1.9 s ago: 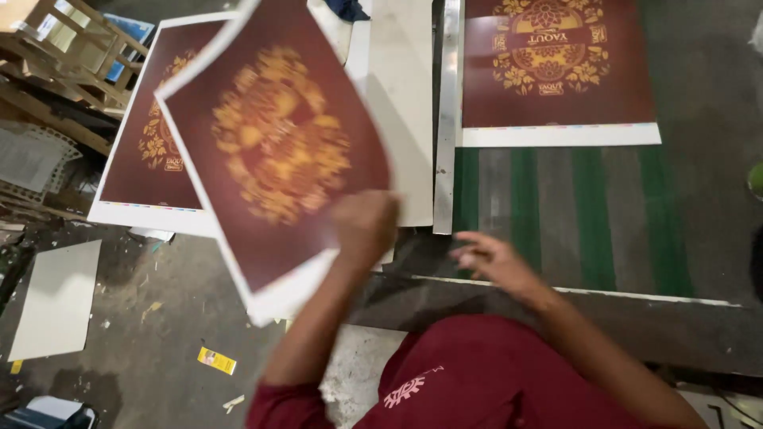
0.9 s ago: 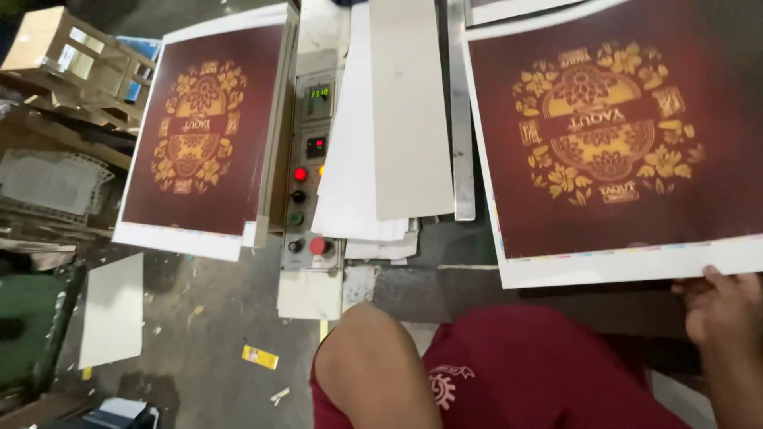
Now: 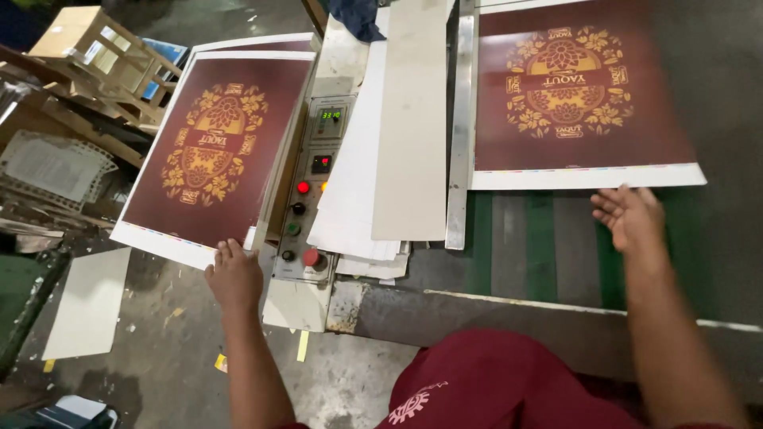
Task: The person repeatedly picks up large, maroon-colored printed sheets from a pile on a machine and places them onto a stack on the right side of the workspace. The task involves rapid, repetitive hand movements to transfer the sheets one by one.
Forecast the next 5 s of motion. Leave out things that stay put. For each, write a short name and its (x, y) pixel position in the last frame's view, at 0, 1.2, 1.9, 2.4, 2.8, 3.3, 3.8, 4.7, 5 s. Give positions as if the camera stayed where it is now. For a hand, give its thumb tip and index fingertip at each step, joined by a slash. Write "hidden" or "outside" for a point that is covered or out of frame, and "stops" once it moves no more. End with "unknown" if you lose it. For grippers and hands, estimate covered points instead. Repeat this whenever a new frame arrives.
maroon printed sheet: (570, 86) outside hidden hidden hidden hidden hidden hidden hidden
maroon printed sheet: (212, 143) (532, 160) (561, 101) (507, 48) (507, 48) (507, 48) hidden hidden hidden
maroon printed sheet: hidden (220, 122) (224, 119) (213, 134) (327, 187) (505, 160) (572, 148) (494, 43) (494, 43)
maroon printed sheet: hidden hidden hidden hidden (206, 127) (206, 127) (221, 119) (291, 179) (363, 183)
left hand: (254, 250)/(224, 240) (276, 211)/(229, 203) (256, 226)/(239, 237) (244, 214)/(237, 224) (492, 238)/(477, 243) (300, 210)/(291, 194) (262, 224)/(248, 229) (410, 233)/(403, 239) (497, 250)/(484, 245)
right hand: (622, 188)/(622, 184) (637, 275)/(646, 259) (645, 199)/(649, 192) (598, 244)/(601, 229) (475, 283)/(469, 259) (615, 271)/(619, 256) (669, 275)/(681, 261) (499, 257)/(496, 238) (504, 258)/(502, 250)

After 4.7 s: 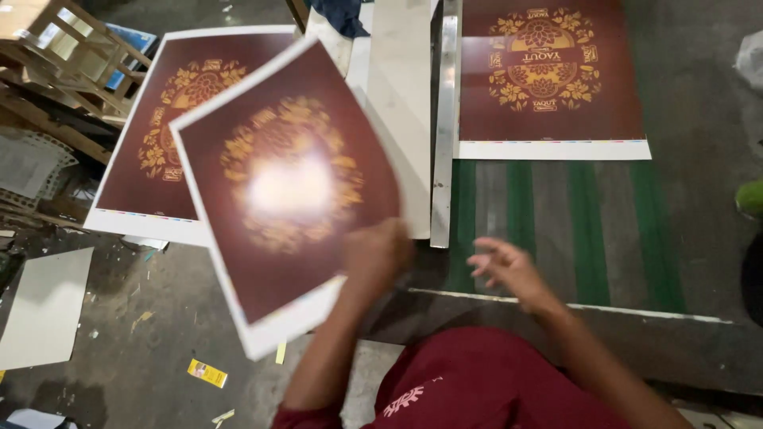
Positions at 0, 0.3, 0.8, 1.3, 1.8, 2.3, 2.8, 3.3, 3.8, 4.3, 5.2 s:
maroon printed sheet: (290, 176) (360, 183) (533, 165) (561, 168) (548, 92) (538, 45) (538, 45) (538, 45) hidden hidden hidden
maroon printed sheet: (173, 113) (173, 113) (173, 113) (212, 115) (203, 116) (290, 158) (441, 150) (556, 175) (546, 108) (505, 66) (505, 66)
maroon printed sheet: hidden hidden hidden hidden hidden (167, 119) (167, 119) (199, 116) (195, 118) (266, 170) (550, 175)
left hand: (401, 234)/(395, 240) (488, 250)/(475, 245) (253, 219)/(208, 215) (236, 223)/(221, 222) (215, 216)/(208, 228) (417, 227)/(410, 231) (301, 196)/(297, 194) (232, 228)/(205, 219) (210, 216)/(205, 224) (400, 237)/(393, 241) (230, 236)/(211, 230)
right hand: (485, 257)/(481, 239) (488, 258)/(486, 250) (633, 281)/(645, 267) (640, 293)/(650, 284) (609, 187)/(605, 183) (475, 271)/(470, 252) (554, 253)/(553, 245) (642, 302)/(657, 289) (613, 203)/(612, 198) (487, 267)/(482, 251) (642, 299)/(650, 288)

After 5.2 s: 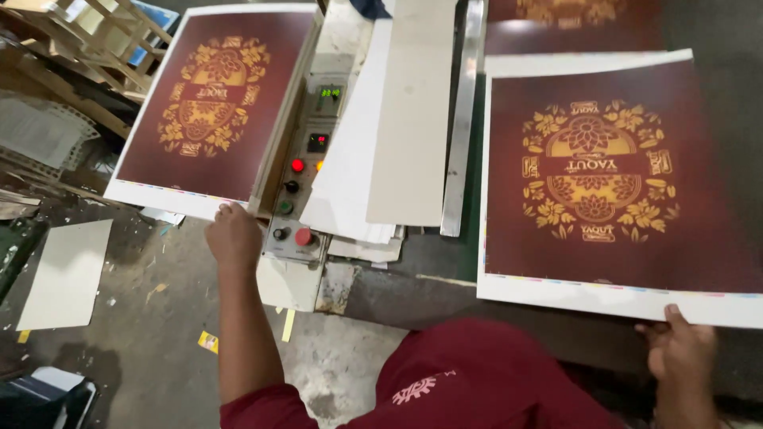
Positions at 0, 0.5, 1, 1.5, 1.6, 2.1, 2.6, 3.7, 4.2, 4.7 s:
maroon printed sheet: (593, 170) (590, 138) (608, 77) (608, 77) (608, 77) (608, 77) hidden hidden hidden hidden
maroon printed sheet: (212, 98) (230, 96) (261, 104) (396, 170) (415, 170) (573, 171) (585, 149) (597, 41) (597, 41) hidden
maroon printed sheet: hidden hidden hidden (223, 99) (223, 99) (223, 99) (233, 90) (409, 166) (550, 153) (585, 168)
left hand: (251, 215)/(233, 208) (254, 211)/(237, 217) (281, 192)/(278, 203) (518, 257)/(496, 251) (477, 244)/(462, 240) (270, 201)/(232, 194) (251, 202)/(239, 205) (530, 246)/(506, 245) (270, 198)/(231, 188) (247, 205)/(244, 213)
right hand: (668, 307)/(678, 297) (635, 252)/(638, 244) (586, 266)/(588, 253) (498, 264)/(497, 262) (524, 259)/(521, 257) (662, 305)/(677, 290) (655, 273)/(661, 267) (494, 276)/(492, 263) (640, 289)/(652, 273) (662, 304)/(671, 291)

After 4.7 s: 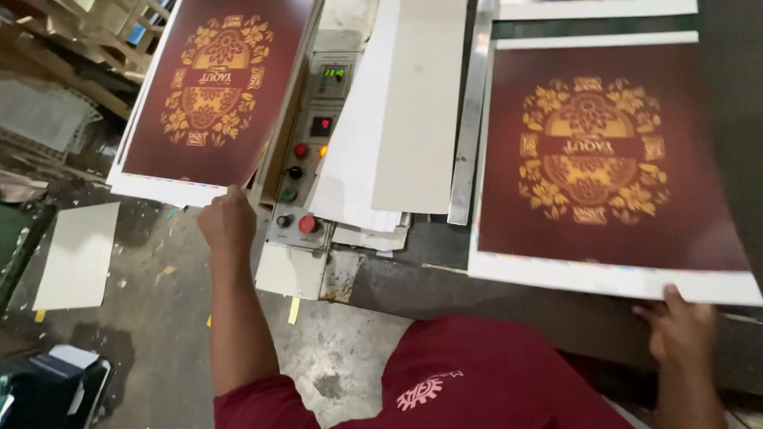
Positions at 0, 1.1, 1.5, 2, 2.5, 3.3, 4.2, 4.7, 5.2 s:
maroon printed sheet: (590, 149) (578, 16) (578, 16) (578, 16) hidden hidden hidden hidden hidden
maroon printed sheet: (215, 81) (397, 150) (564, 159) (598, 162) (583, 95) (582, 28) (582, 28) hidden hidden
maroon printed sheet: hidden (197, 83) (197, 83) (212, 79) (205, 80) (437, 158) (605, 158) (615, 85) (615, 85)
maroon printed sheet: hidden hidden hidden hidden hidden (200, 90) (228, 90) (280, 122) (405, 166)
left hand: (240, 193)/(238, 202) (458, 214)/(448, 208) (256, 195)/(218, 189) (222, 187)/(218, 193) (206, 171)/(199, 181) (436, 215)/(439, 212) (248, 183)/(245, 199) (347, 202)/(337, 218) (542, 255)/(523, 248)
right hand: (665, 287)/(675, 274) (522, 244)/(519, 238) (656, 291)/(665, 276) (664, 302)/(678, 290) (632, 229)/(635, 221) (539, 253)/(536, 247) (656, 291)/(665, 282) (625, 251)/(630, 240) (502, 262)/(499, 249)

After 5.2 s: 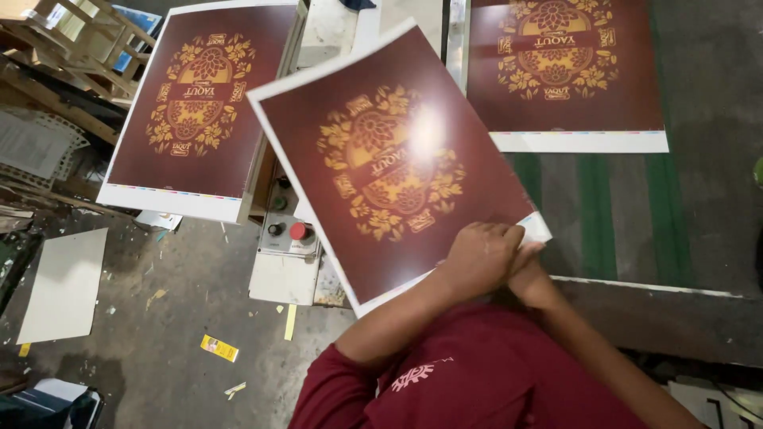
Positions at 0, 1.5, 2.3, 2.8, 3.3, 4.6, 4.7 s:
maroon printed sheet: (391, 163) (564, 109) (549, 20) (549, 20) (549, 20) hidden hidden
maroon printed sheet: (199, 95) (273, 118) (387, 170) (562, 152) (564, 154) (556, 7) (556, 7)
maroon printed sheet: hidden (187, 98) (187, 98) (187, 98) (204, 88) (489, 142) (532, 145)
left hand: (529, 244)/(511, 239) (342, 189)/(337, 206) (511, 243)/(495, 237) (252, 199)/(210, 194) (213, 193)/(208, 202) (315, 177)/(305, 175) (275, 186)/(236, 180)
right hand: (495, 258)/(491, 246) (638, 217)/(642, 209) (523, 259)/(523, 253) (664, 279)/(679, 266) (648, 281)/(663, 265) (598, 264)/(602, 259) (632, 273)/(639, 265)

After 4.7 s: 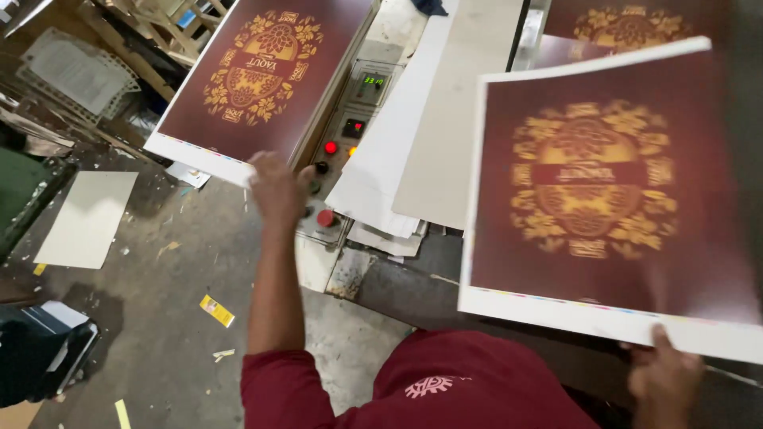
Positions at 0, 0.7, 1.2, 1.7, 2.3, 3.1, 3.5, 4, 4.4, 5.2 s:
maroon printed sheet: (593, 179) (666, 188) (688, 111) (688, 111) (688, 111) hidden hidden hidden hidden hidden
maroon printed sheet: (260, 68) (263, 67) (305, 98) (461, 157) (620, 172) (651, 150) (612, 123) stops
maroon printed sheet: hidden hidden (274, 65) (274, 65) (274, 65) (271, 73) (271, 79) (415, 152) (546, 162) (615, 196)
left hand: (312, 169)/(276, 156) (239, 163)/(238, 170) (331, 185)/(324, 196) (561, 267)/(539, 267) (307, 176)/(266, 159) (287, 183)/(280, 190) (275, 176)/(277, 183) (537, 267)/(523, 260) (337, 188)/(317, 186) (285, 188)/(281, 195)
right hand: (653, 325)/(662, 319) (678, 346)/(693, 335) (656, 282)/(654, 278) (503, 297)/(504, 275) (661, 328)/(675, 317) (648, 294)/(656, 286) (641, 304)/(647, 298) (505, 285)/(505, 276) (615, 302)/(618, 295) (667, 346)/(681, 337)

